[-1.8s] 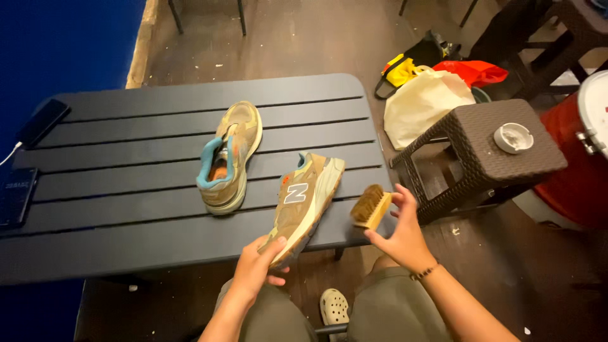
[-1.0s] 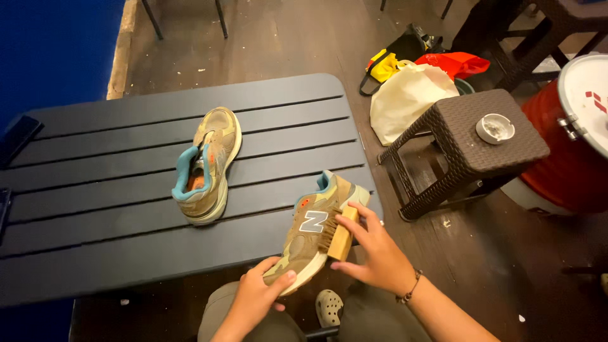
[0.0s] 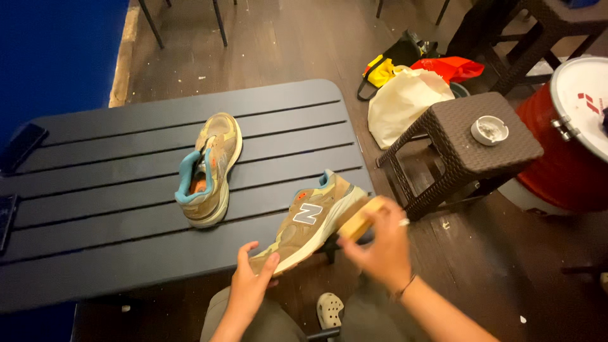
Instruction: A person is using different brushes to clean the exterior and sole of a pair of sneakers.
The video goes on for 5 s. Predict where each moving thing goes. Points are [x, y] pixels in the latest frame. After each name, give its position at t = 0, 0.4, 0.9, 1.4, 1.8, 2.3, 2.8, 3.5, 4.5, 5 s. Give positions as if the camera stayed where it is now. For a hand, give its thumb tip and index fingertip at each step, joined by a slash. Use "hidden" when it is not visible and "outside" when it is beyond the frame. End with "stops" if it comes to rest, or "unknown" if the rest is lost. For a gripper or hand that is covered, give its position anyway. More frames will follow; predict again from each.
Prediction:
tan sneaker: [310, 220] [314, 224] [314, 227] [309, 225] [312, 227] [317, 225] [316, 226] [317, 229] [319, 231] [314, 226]
wooden shoe brush: [358, 219] [339, 239] [339, 242] [356, 215] [371, 204] [347, 232] [374, 211] [385, 203] [380, 210] [347, 232]
left hand: [275, 256]/[261, 244] [292, 273]/[276, 247] [292, 276]/[273, 253] [289, 272]/[271, 256] [293, 276]/[272, 255] [299, 276]/[274, 251] [297, 277]/[275, 252] [298, 280]/[276, 254] [296, 283]/[276, 255] [296, 281]/[272, 261]
right hand: [339, 244]/[359, 216] [331, 265]/[343, 233] [333, 262]/[332, 228] [344, 236]/[363, 199] [352, 227]/[372, 203] [326, 256]/[352, 228] [349, 230]/[374, 210] [368, 216]/[383, 194] [361, 223]/[375, 203] [335, 250]/[349, 222]

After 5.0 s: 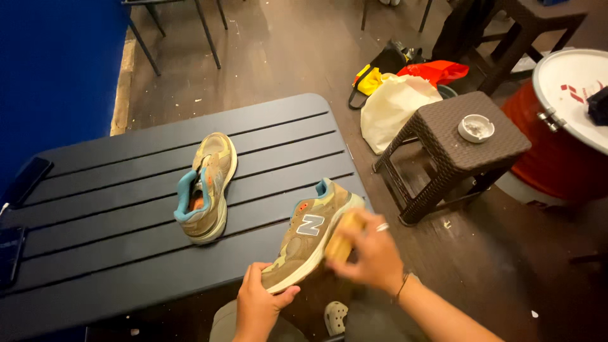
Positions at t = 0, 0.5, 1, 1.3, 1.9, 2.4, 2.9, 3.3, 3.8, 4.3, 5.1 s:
tan sneaker: [311, 234] [311, 246] [311, 246] [311, 246] [312, 245] [306, 244] [297, 241] [298, 239] stops
wooden shoe brush: [342, 237] [364, 212] [331, 246] [340, 237] [348, 225] [357, 212] [345, 223] [348, 224] [359, 209] [359, 206] [356, 212]
left hand: [296, 288]/[272, 271] [279, 264]/[278, 276] [267, 263]/[278, 271] [269, 265]/[278, 276] [267, 264]/[278, 271] [260, 259]/[261, 268] [239, 254]/[242, 246] [240, 255]/[247, 249] [276, 264]/[254, 254] [278, 268]/[256, 255] [282, 270]/[262, 256]
right hand: [332, 255]/[343, 227] [345, 235]/[363, 207] [325, 271]/[338, 236] [329, 262]/[345, 230] [331, 253]/[349, 224] [343, 236]/[361, 210] [336, 245]/[354, 219] [336, 243]/[352, 218] [343, 236]/[358, 209] [344, 228]/[360, 205] [349, 230]/[361, 206]

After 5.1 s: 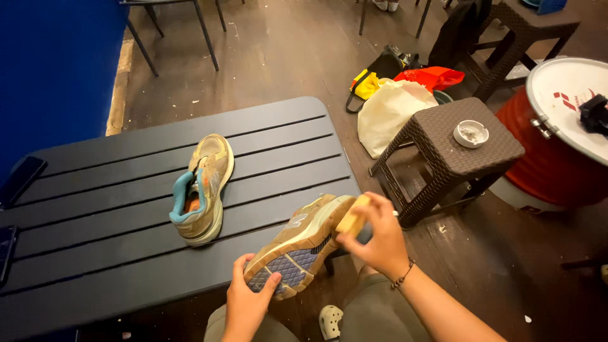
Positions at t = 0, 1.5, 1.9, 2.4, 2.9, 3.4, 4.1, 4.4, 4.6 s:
tan sneaker: [298, 244] [323, 237] [315, 232] [305, 232] [309, 231] [323, 230] [318, 237] stops
wooden shoe brush: [351, 217] [293, 301] [299, 286] [321, 257] [319, 252] [304, 285] [303, 304] [322, 267] [311, 258]
left hand: [277, 274]/[257, 260] [277, 274]/[290, 267] [266, 272]/[278, 272] [247, 271]/[269, 262] [274, 273]/[281, 265] [279, 279]/[292, 274] [271, 277]/[285, 273] stops
right hand: [344, 234]/[357, 211] [288, 327]/[293, 298] [295, 308]/[302, 279] [304, 292]/[315, 259] [306, 284]/[316, 257] [297, 308]/[296, 282] [302, 329]/[295, 299] [316, 296]/[315, 275] [317, 277]/[315, 253]

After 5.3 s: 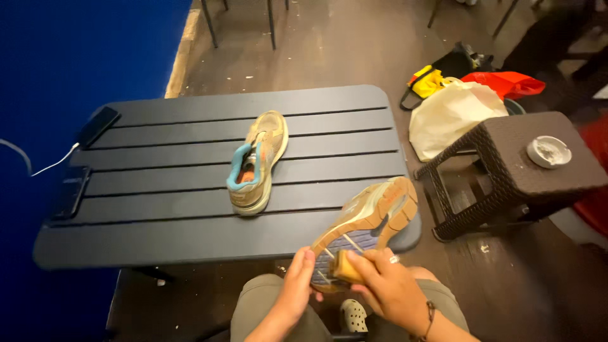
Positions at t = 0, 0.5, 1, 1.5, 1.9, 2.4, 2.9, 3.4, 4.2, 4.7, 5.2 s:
tan sneaker: [361, 228] [344, 232] [343, 233] [336, 237] stops
wooden shoe brush: [348, 267] [387, 217] [361, 246] [394, 222] [383, 230] [387, 227] [411, 210] [411, 207] [413, 203] [396, 215] [397, 213]
left hand: [311, 252]/[323, 258] [291, 239]/[304, 248] [287, 237]/[300, 243] [277, 235]/[291, 251] [280, 236]/[294, 249] [282, 236]/[296, 250] [282, 236]/[297, 250] [283, 235]/[298, 251] [285, 236]/[300, 249] stops
right hand: [361, 275]/[358, 246] [386, 240]/[382, 217] [374, 252]/[368, 233] [385, 240]/[390, 215] [386, 239]/[389, 222] [383, 241]/[388, 216] [401, 223]/[413, 200] [403, 220]/[413, 199] [409, 212]/[422, 192] [389, 231]/[398, 211] [390, 228]/[400, 207]

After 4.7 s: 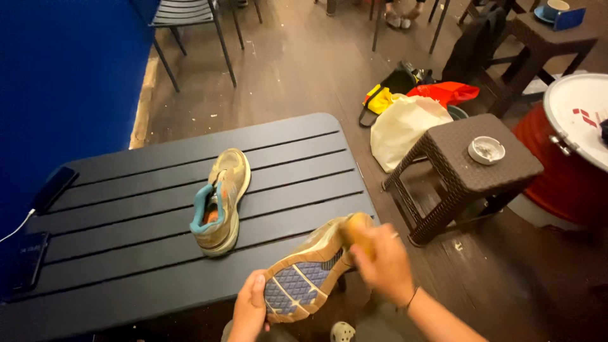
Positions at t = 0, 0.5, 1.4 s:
wooden shoe brush: [357, 234] [360, 231] [371, 224]
left hand: [261, 277]/[276, 281] [261, 276]/[274, 283] [273, 281]/[281, 283]
right hand: [354, 251]/[359, 230] [356, 247]/[361, 226] [363, 240]/[378, 208]

